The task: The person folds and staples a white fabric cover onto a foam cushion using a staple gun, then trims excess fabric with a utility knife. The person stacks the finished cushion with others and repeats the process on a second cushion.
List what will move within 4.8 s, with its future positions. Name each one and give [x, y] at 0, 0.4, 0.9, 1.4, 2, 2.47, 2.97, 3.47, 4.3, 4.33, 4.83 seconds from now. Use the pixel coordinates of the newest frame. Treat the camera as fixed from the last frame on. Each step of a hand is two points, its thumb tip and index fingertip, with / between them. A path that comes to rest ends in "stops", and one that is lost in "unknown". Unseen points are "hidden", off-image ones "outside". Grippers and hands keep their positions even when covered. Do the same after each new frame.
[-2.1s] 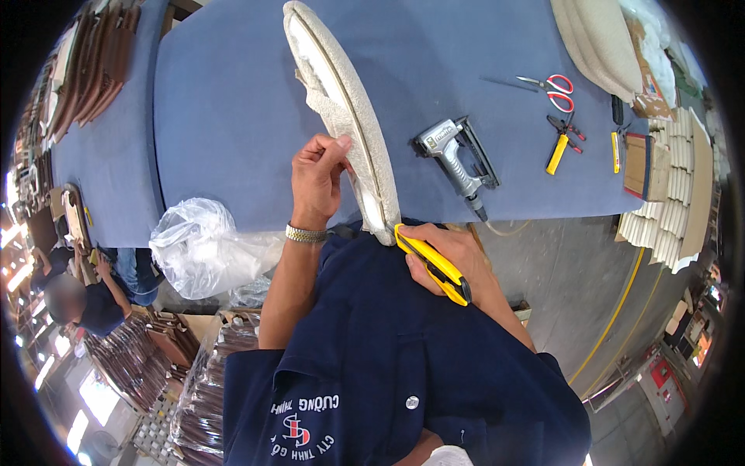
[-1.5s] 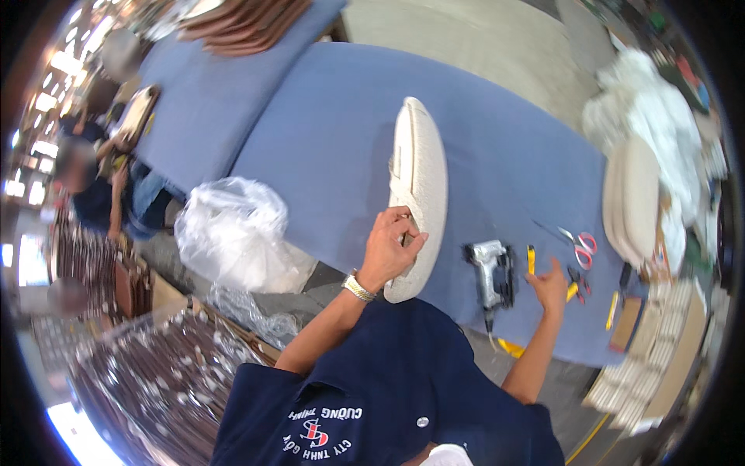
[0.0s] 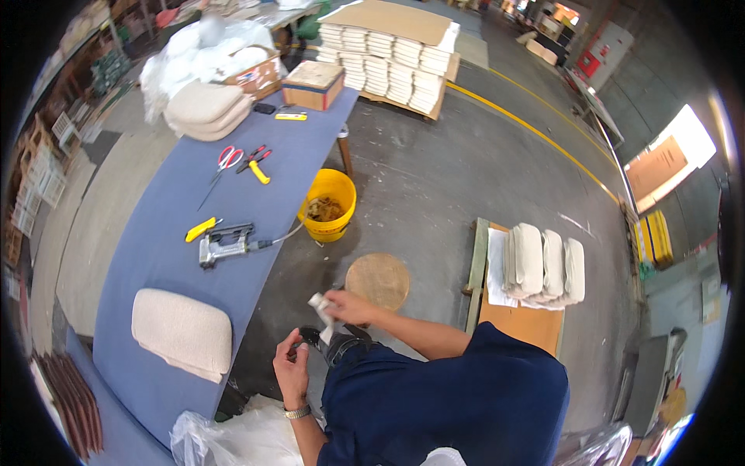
cream fabric-covered cushion: [183, 333] [183, 333] [183, 333] [183, 333] [154, 341] [152, 357] [152, 353] [164, 339] [165, 356] [165, 356] [157, 353]
cream fabric scrap: [322, 315] [437, 346] [352, 205] hidden hidden hidden hidden hidden hidden hidden hidden
left hand: [305, 347]/[297, 331] [304, 370]/[299, 363] [302, 413]/[295, 410] [266, 369]/[238, 362] [212, 362]/[172, 356] [199, 372]/[172, 390] [133, 358]/[133, 355] [136, 329]/[130, 337] [135, 348]/[132, 361] [137, 348]/[132, 361] [148, 357]/[147, 368]
right hand: [325, 311]/[324, 309] [431, 336]/[438, 342] [356, 194]/[369, 200] [281, 350]/[259, 331] [79, 220]/[80, 224] [40, 308]/[38, 321] [135, 356]/[129, 347] [110, 321]/[115, 327] [127, 359]/[129, 354] [128, 360]/[130, 355] [121, 349]/[120, 344]

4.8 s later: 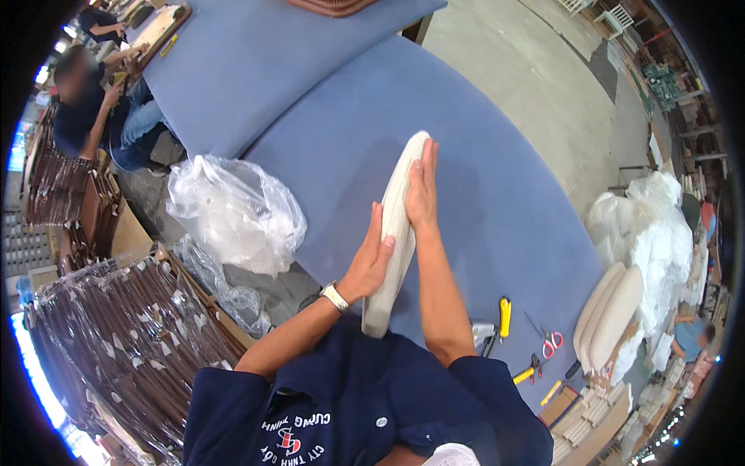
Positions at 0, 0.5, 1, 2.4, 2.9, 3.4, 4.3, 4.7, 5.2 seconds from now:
cream fabric-covered cushion: [395, 233] [397, 237] [440, 351] outside outside outside outside outside outside
left hand: [393, 236]/[378, 202] [366, 252]/[378, 237] [330, 275]/[380, 251] outside outside outside outside outside outside
right hand: [416, 159]/[422, 143] [407, 275]/[402, 260] [302, 409]/[338, 392] outside outside outside [340, 464]/[346, 455] outside [298, 463]/[296, 452]

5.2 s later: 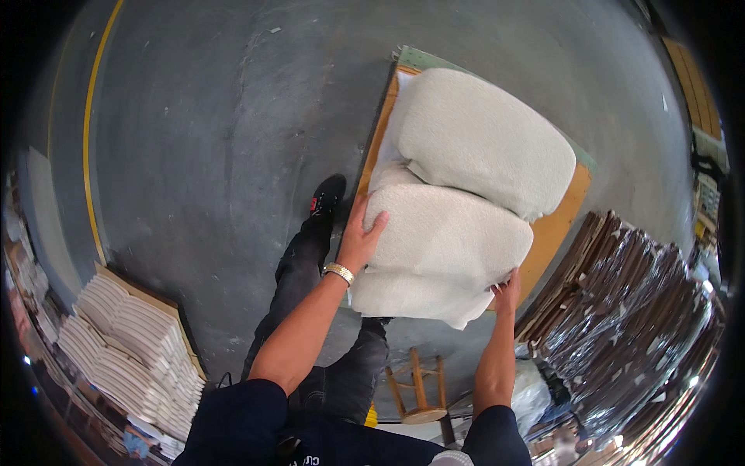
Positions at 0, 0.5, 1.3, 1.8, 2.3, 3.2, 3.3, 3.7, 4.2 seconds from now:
cream fabric-covered cushion: [442, 242] [441, 238] [444, 237] [463, 234] [463, 234] [463, 234] [463, 234] [463, 234] hidden
left hand: [388, 215]/[372, 195] [377, 198]/[371, 185] [378, 202]/[368, 185] [346, 202]/[331, 177] [281, 222]/[278, 192] [384, 408]/[392, 396] [394, 386]/[402, 371] [449, 353]/[450, 337] [502, 371]/[504, 363]
right hand: [516, 268]/[512, 266] [539, 247]/[525, 241] [530, 249]/[519, 251] [457, 318]/[461, 315] [302, 355]/[299, 349] [278, 385]/[278, 379] [285, 386]/[286, 381] [400, 418]/[399, 414] [438, 406]/[434, 401]

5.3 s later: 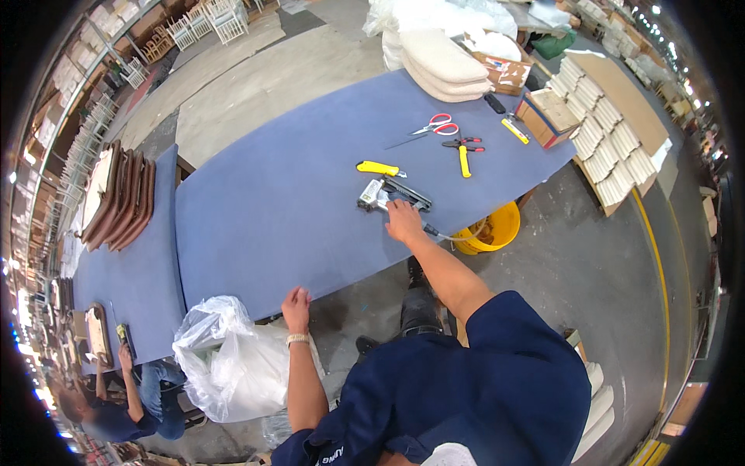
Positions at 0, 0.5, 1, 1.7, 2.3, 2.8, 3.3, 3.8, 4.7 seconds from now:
cream fabric-covered cushion: [443, 56] [443, 56] [443, 56] [430, 69] [307, 105] [229, 182] [255, 172] [325, 154] [287, 124]
large yellow utility knife: [380, 169] [386, 165] [390, 160] [404, 153] [416, 147] stops
silver pneumatic staple gun: [392, 198] [438, 179] [453, 163] stops
left hand: [302, 289]/[303, 287] [366, 197]/[367, 178] [401, 185]/[384, 180] [421, 83]/[406, 89] [303, 128]/[297, 135] [252, 196]/[229, 181] [299, 161]/[271, 157] [341, 233]/[324, 223] [265, 121]/[278, 117]
right hand: [389, 225]/[388, 204] [432, 215]/[432, 196] [448, 125]/[447, 120] [464, 92]/[473, 98] [379, 79]/[359, 92] [279, 112]/[287, 124] [256, 138]/[262, 135] [357, 65]/[350, 79] [302, 92]/[294, 93]

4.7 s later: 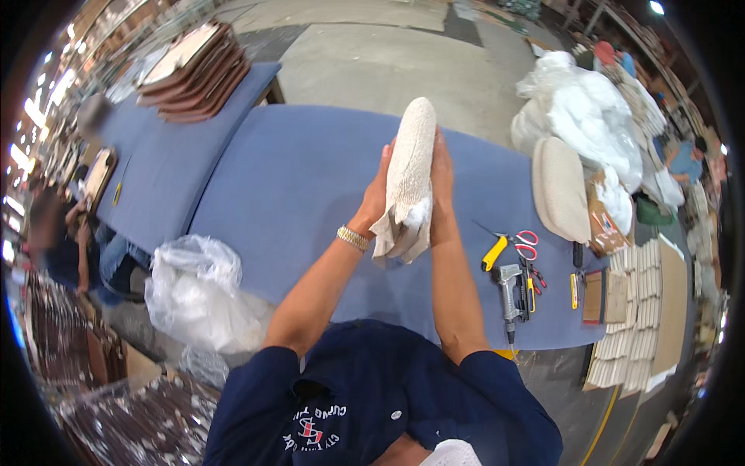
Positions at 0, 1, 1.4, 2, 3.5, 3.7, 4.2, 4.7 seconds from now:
cream fabric-covered cushion: [410, 177] [421, 199] [351, 261] [356, 265] [378, 269] [384, 271] stops
left hand: [389, 147]/[401, 143] [417, 190]/[408, 171] [395, 266]/[382, 238] [380, 298]/[379, 268] [407, 277]/[404, 274] [393, 232]/[396, 224] unknown
right hand: [444, 139]/[433, 127] [466, 168]/[440, 150] [441, 262]/[420, 258] [402, 283]/[389, 296] [385, 258]/[384, 247] [378, 275]/[376, 260] [378, 281]/[379, 264] [373, 282]/[377, 262]

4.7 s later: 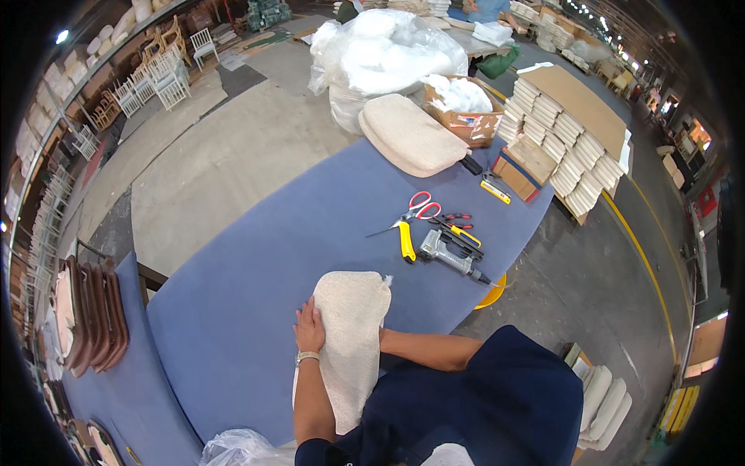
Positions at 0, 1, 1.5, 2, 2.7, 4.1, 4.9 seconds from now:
cream fabric-covered cushion: [346, 344] [352, 352] [353, 348] [351, 345] [347, 349] [344, 351] [312, 213]
tuft of white wadding: hidden hidden hidden hidden [461, 285] [510, 221] hidden
right hand: [346, 353]/[333, 336] [383, 359]/[367, 343] [375, 347]/[369, 331] [379, 348]/[371, 335] [467, 291]/[464, 288] [512, 210]/[512, 211] [488, 111]/[495, 107]

